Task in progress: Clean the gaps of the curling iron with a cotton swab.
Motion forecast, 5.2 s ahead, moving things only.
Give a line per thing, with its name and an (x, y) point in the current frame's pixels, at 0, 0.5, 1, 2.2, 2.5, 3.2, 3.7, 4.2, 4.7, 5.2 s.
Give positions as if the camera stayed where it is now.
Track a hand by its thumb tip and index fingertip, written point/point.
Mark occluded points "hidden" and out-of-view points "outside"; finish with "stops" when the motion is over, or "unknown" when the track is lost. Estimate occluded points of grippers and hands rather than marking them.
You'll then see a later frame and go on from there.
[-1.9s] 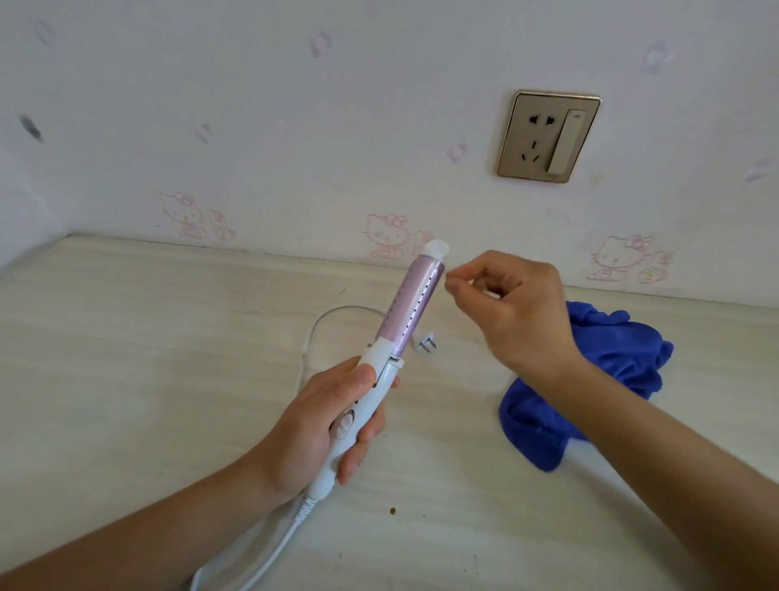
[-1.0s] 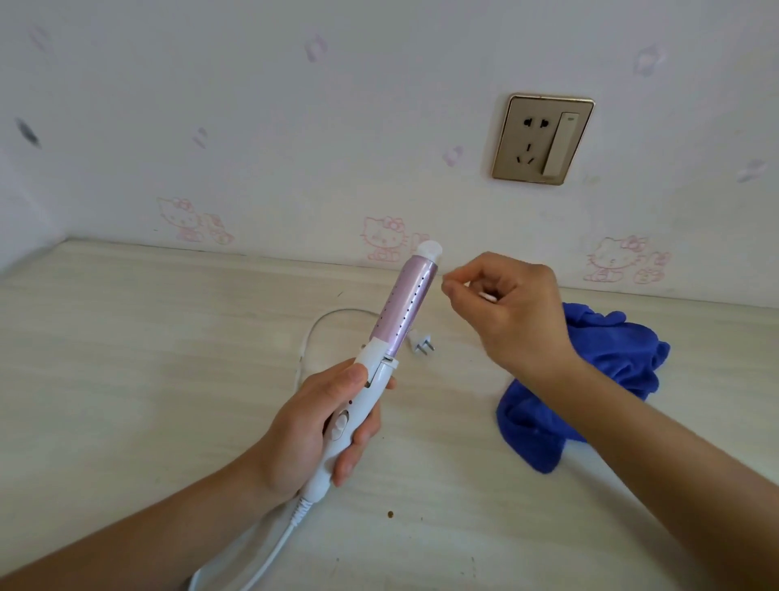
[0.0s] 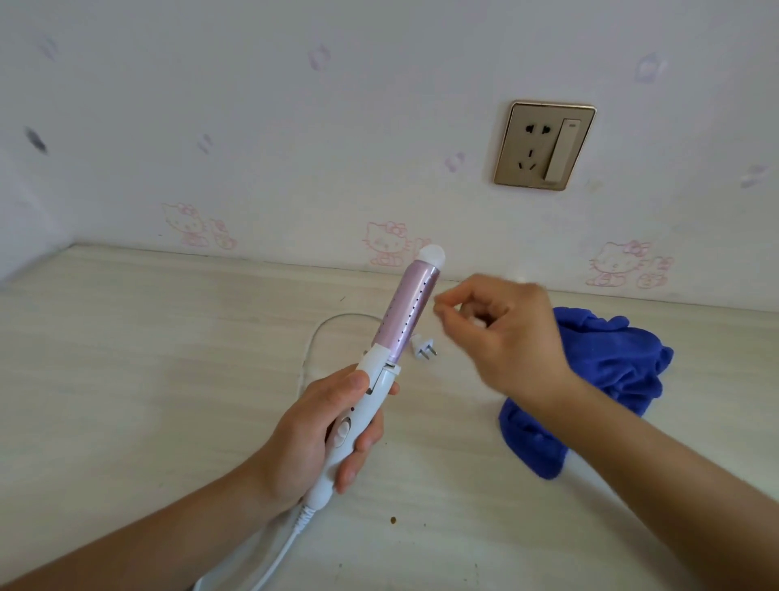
white and pink curling iron with cord: (376, 375) (372, 373) (368, 370) (358, 364) (356, 364) (336, 346) (350, 358) (350, 351) (382, 379) (380, 382)
white cotton swab: (450, 310) (429, 344) (420, 360) (441, 323) (440, 325) (443, 323) (443, 324) (448, 320) (466, 300) (449, 322)
left hand: (359, 374)/(398, 396) (359, 372)/(395, 399) (356, 370)/(395, 398) (348, 356)/(377, 405) (339, 354)/(376, 387) (315, 322)/(369, 356) (329, 329)/(383, 376) (326, 321)/(386, 367) (364, 363)/(409, 399) (357, 357)/(407, 403)
right hand: (443, 307)/(441, 317) (426, 341)/(426, 349) (416, 363)/(417, 371) (436, 323)/(433, 328) (432, 326)/(431, 330) (434, 326)/(433, 331) (434, 326)/(434, 331) (439, 320)/(437, 324) (454, 297)/(451, 300) (441, 318)/(440, 325)

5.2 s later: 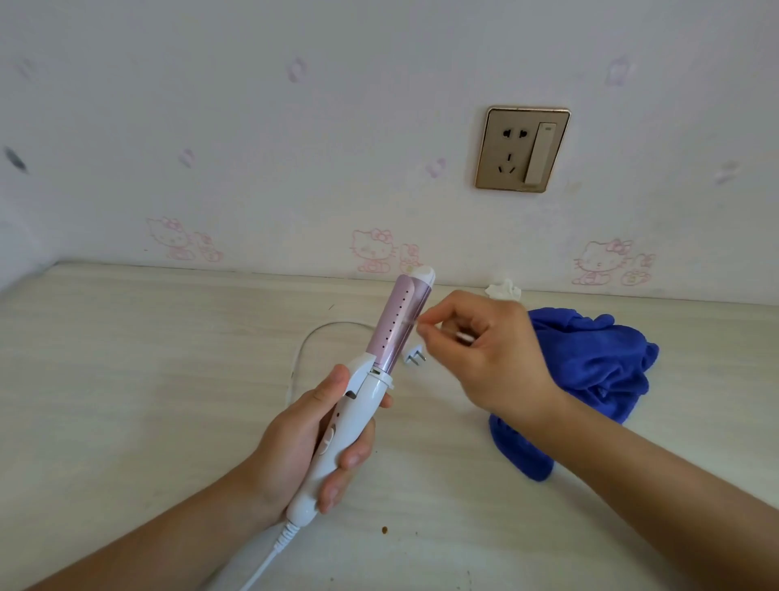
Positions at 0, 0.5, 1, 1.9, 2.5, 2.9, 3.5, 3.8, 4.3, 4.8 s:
white cotton swab: (435, 328) (419, 357) (404, 372) (405, 362) (438, 309) (436, 319) (409, 354) (427, 325) (417, 347) (436, 309)
left hand: (342, 367)/(395, 411) (335, 362)/(393, 414) (340, 365)/(392, 423) (341, 364)/(392, 416) (359, 380)/(391, 408) (376, 395)/(384, 407) (368, 393)/(376, 408) (359, 389)/(385, 411) (347, 380)/(387, 412) (337, 374)/(391, 408)
right hand: (426, 324)/(425, 332) (408, 354)/(411, 362) (393, 371)/(395, 378) (393, 363)/(389, 367) (431, 306)/(424, 311) (431, 313)/(427, 320) (406, 353)/(398, 362) (424, 325)/(419, 330) (414, 344)/(408, 356) (435, 307)/(432, 317)

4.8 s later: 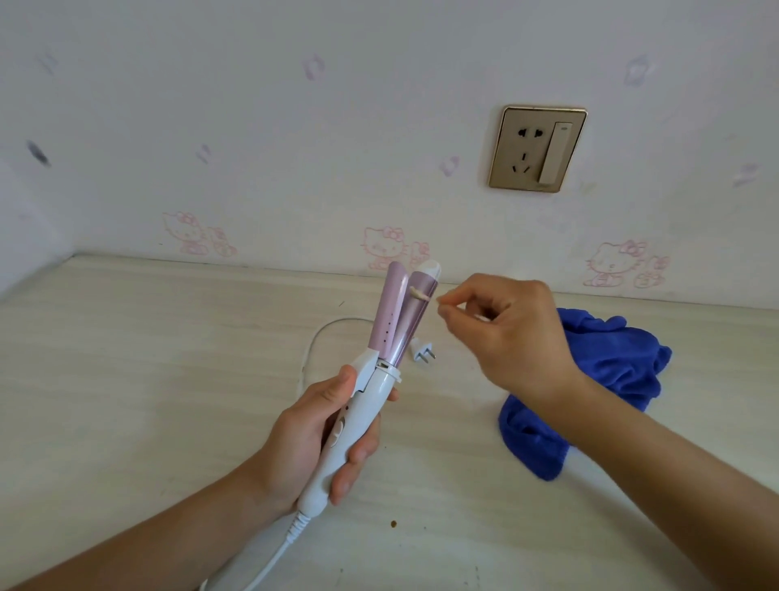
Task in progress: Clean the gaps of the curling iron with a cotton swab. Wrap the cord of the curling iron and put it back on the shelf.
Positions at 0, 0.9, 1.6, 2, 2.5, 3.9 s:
white and pink curling iron with cord: (372, 385) (373, 388) (372, 388) (362, 400) (338, 465) (395, 412)
white cotton swab: (450, 306) (429, 349) (440, 343) (461, 349) (587, 528) outside
left hand: (350, 369)/(402, 404) (350, 364)/(403, 409) (348, 362)/(401, 410) (340, 371)/(391, 425) (338, 510)/(327, 470) (373, 457)/(413, 379)
right hand: (447, 305)/(444, 315) (421, 347)/(413, 351) (432, 338)/(427, 347) (457, 342)/(455, 354) (563, 495)/(553, 494) outside

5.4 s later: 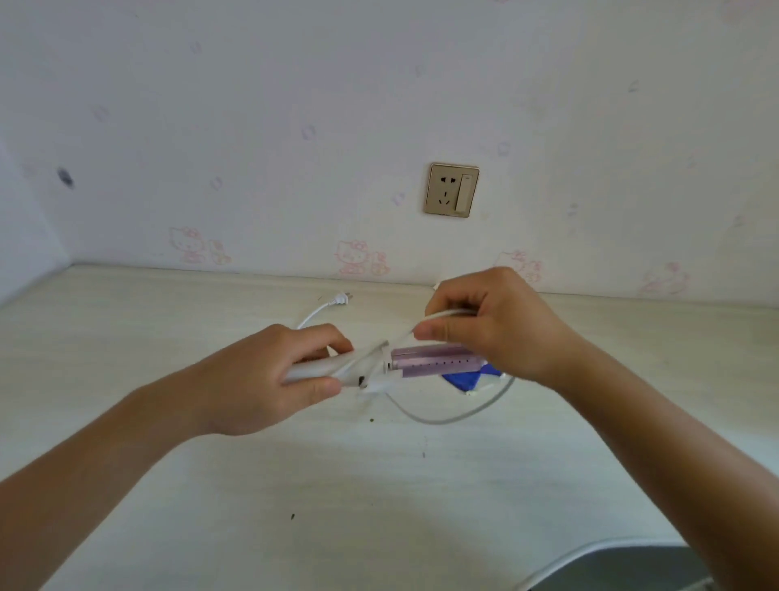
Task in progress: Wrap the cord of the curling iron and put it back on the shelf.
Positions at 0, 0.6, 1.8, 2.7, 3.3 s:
white and pink curling iron with cord: (371, 368) (337, 334) (308, 326) (332, 391) (359, 407)
left hand: (340, 385)/(350, 366) (307, 348)/(322, 338) (281, 333)/(301, 339) (293, 386)/(307, 408) (327, 396)/(342, 416)
right hand: (415, 331)/(431, 337) (380, 335)/(405, 349) (385, 331)/(408, 350) (384, 328)/(413, 343) (387, 352)/(395, 353)

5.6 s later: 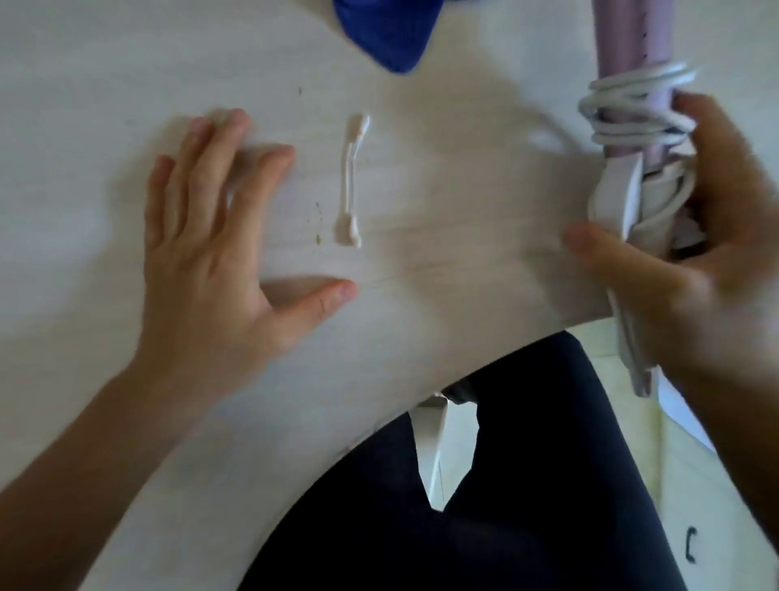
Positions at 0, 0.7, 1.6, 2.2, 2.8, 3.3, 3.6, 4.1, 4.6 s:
white and pink curling iron with cord: (638, 189) hidden hidden hidden outside outside outside outside hidden

